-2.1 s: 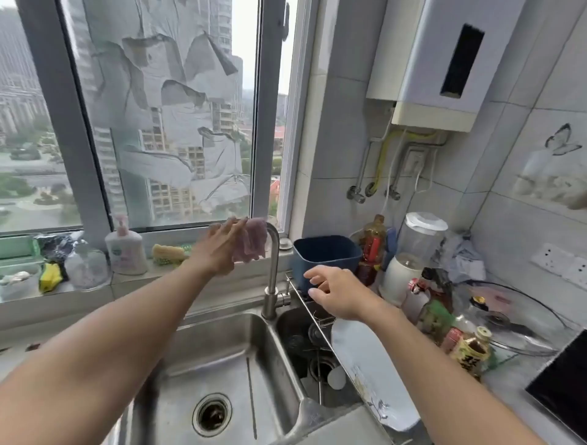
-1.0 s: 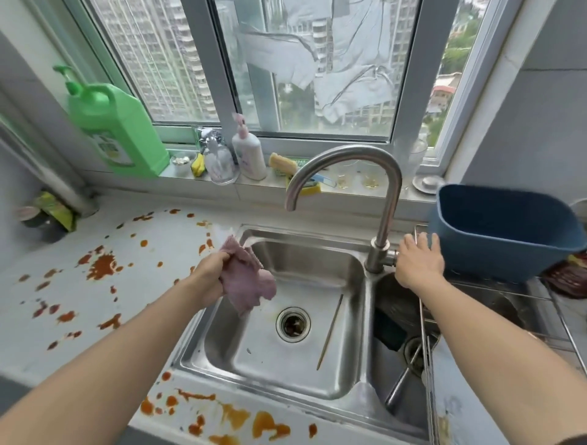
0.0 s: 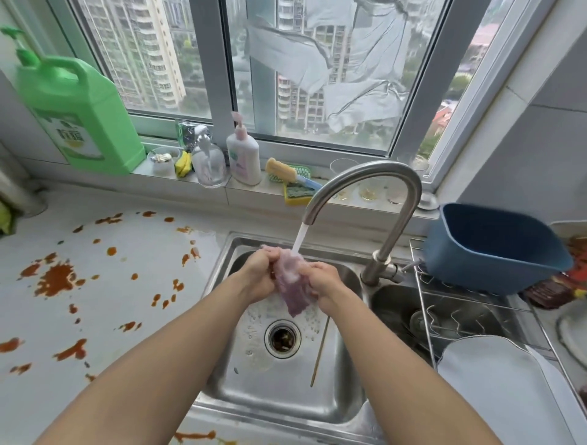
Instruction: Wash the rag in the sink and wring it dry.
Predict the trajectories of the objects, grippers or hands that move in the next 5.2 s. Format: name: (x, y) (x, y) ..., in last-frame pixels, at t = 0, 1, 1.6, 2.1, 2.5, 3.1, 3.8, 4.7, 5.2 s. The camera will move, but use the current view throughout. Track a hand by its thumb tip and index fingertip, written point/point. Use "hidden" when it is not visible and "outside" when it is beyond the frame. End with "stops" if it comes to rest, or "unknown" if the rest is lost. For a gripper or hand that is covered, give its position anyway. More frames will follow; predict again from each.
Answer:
pink-grey cleaning rag: (292, 281) (282, 282) (287, 276) (291, 281) (289, 286) (290, 268) (295, 273) (302, 306) (299, 282)
left hand: (277, 255)/(293, 258) (273, 251)/(286, 269) (278, 261)/(279, 268) (297, 262)/(292, 269) (292, 263)/(288, 268) (253, 271)/(261, 265) (294, 276)/(296, 263) (290, 284)/(296, 275) (293, 295)/(289, 273)
right hand: (297, 270)/(299, 270) (293, 278)/(291, 278) (291, 270)/(294, 269) (294, 255)/(290, 260) (300, 250)/(293, 257) (327, 265)/(325, 252) (299, 269)/(301, 257) (294, 312)/(291, 298) (326, 301)/(334, 275)

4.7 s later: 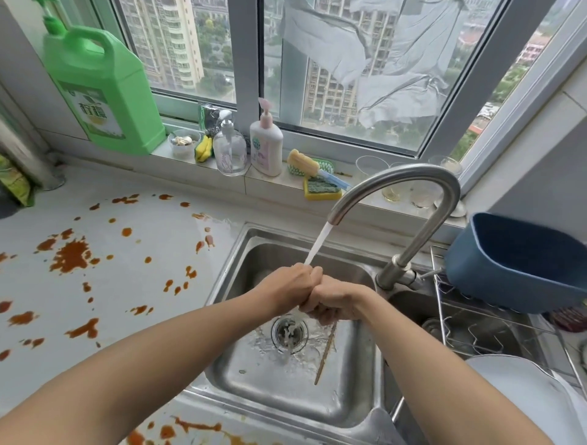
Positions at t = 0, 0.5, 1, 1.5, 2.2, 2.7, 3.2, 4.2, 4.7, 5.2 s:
pink-grey cleaning rag: (318, 307) (315, 281) (313, 272) (307, 267) (332, 285) (327, 311) hidden hidden hidden hidden
left hand: (307, 283)/(313, 274) (309, 294)/(305, 271) (315, 263)/(299, 265) (319, 273)/(301, 263) (318, 295)/(331, 258) (304, 299)/(325, 270) (307, 293)/(313, 264) (335, 281)/(334, 284) (323, 296)/(324, 289) (301, 330)/(284, 311)
right hand: (310, 313)/(308, 299) (342, 304)/(352, 278) (423, 283)/(435, 278) (400, 267)/(424, 261) (308, 294)/(304, 280) (304, 321)/(314, 309) (330, 275)/(322, 266) (338, 320)/(347, 307) (333, 295)/(328, 292) (306, 294)/(309, 294)

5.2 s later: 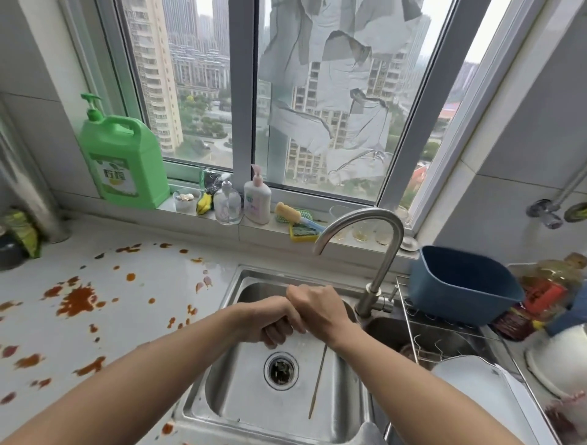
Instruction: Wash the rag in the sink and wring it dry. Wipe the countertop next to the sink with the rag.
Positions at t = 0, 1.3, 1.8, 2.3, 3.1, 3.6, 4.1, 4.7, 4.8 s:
pink-grey cleaning rag: hidden (302, 363) (349, 384) (375, 393) outside outside outside (175, 439) (147, 430)
left hand: (299, 332)/(286, 315) (299, 316)/(303, 320) (344, 324)/(349, 331) (356, 322)/(366, 323) outside outside outside outside outside/(125, 443)
right hand: (300, 308)/(302, 306) (324, 324)/(319, 331) (363, 376)/(366, 380) (403, 360)/(398, 367) outside outside outside outside/(152, 425) outside/(127, 415)

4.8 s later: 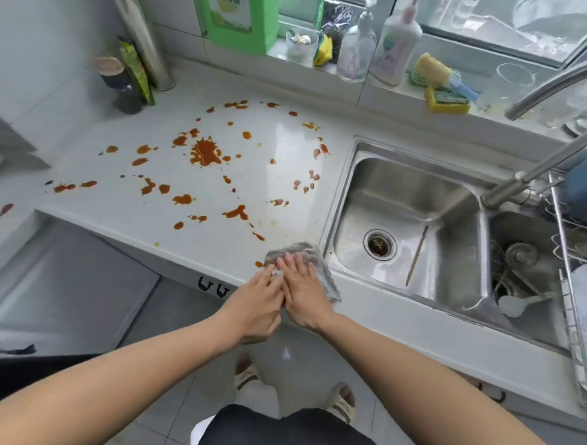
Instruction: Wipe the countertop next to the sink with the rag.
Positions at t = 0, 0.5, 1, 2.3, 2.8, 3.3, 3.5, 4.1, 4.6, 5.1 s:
pink-grey cleaning rag: (303, 268) (308, 273) (404, 302) (286, 228) (300, 218) (328, 154) (335, 139) (326, 159) (271, 233) (266, 238)
left hand: (280, 307)/(284, 274) (298, 292)/(293, 276) (425, 322)/(408, 298) (279, 256)/(285, 226) (301, 243)/(304, 215) (324, 173)/(329, 153) (330, 156)/(335, 137) (314, 185)/(323, 163) (256, 262)/(267, 236) (239, 257)/(243, 226)
right hand: (282, 277)/(281, 254) (306, 283)/(308, 257) (420, 322)/(411, 295) (283, 257)/(299, 233) (303, 249)/(316, 224) (323, 177)/(336, 161) (331, 158)/(343, 143) (317, 189)/(331, 173) (261, 275)/(272, 244) (239, 260)/(245, 236)

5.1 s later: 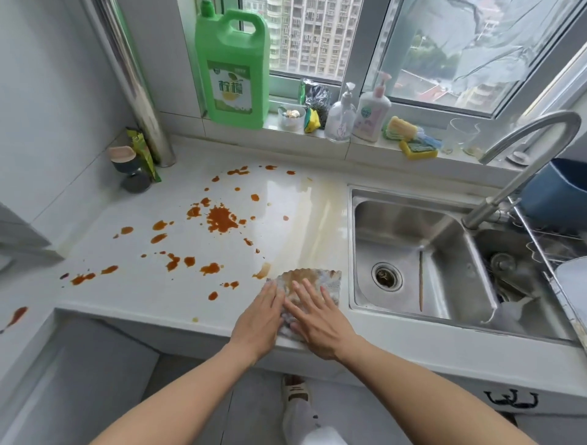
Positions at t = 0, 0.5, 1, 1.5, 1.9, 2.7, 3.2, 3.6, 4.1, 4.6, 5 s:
pink-grey cleaning rag: (307, 292) (321, 226) (301, 199) (321, 235) (264, 256) (278, 268) (261, 249) (238, 269) (205, 297) (313, 287) (222, 291)
left hand: (284, 315)/(281, 284) (298, 232)/(294, 212) (297, 257)/(299, 253) (296, 273)/(296, 270) (269, 279)/(266, 250) (225, 281)/(222, 265) (120, 310)/(84, 314) unknown
right hand: (290, 319)/(285, 294) (313, 232)/(309, 218) (288, 204)/(287, 190) (316, 245)/(315, 227) (276, 274)/(267, 260) (260, 285)/(257, 263) (241, 251)/(250, 233) unknown

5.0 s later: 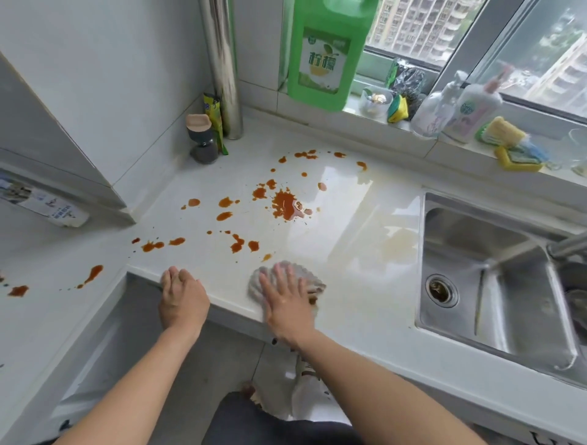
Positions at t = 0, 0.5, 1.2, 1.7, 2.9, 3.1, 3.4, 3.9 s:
pink-grey cleaning rag: (287, 285) (394, 242) (369, 220) (353, 219) (374, 177) (336, 159) (330, 159) (321, 161)
left hand: (193, 284)/(180, 279) (323, 280)/(328, 252) (349, 276)/(332, 245) (321, 250)/(325, 228) (385, 188)/(384, 173) (345, 164)/(338, 151) (342, 165)/(336, 151) (330, 164)/(327, 150)
right hand: (267, 295)/(264, 269) (378, 246)/(377, 229) (357, 232)/(344, 209) (332, 226)/(330, 200) (399, 231)/(410, 221) stops

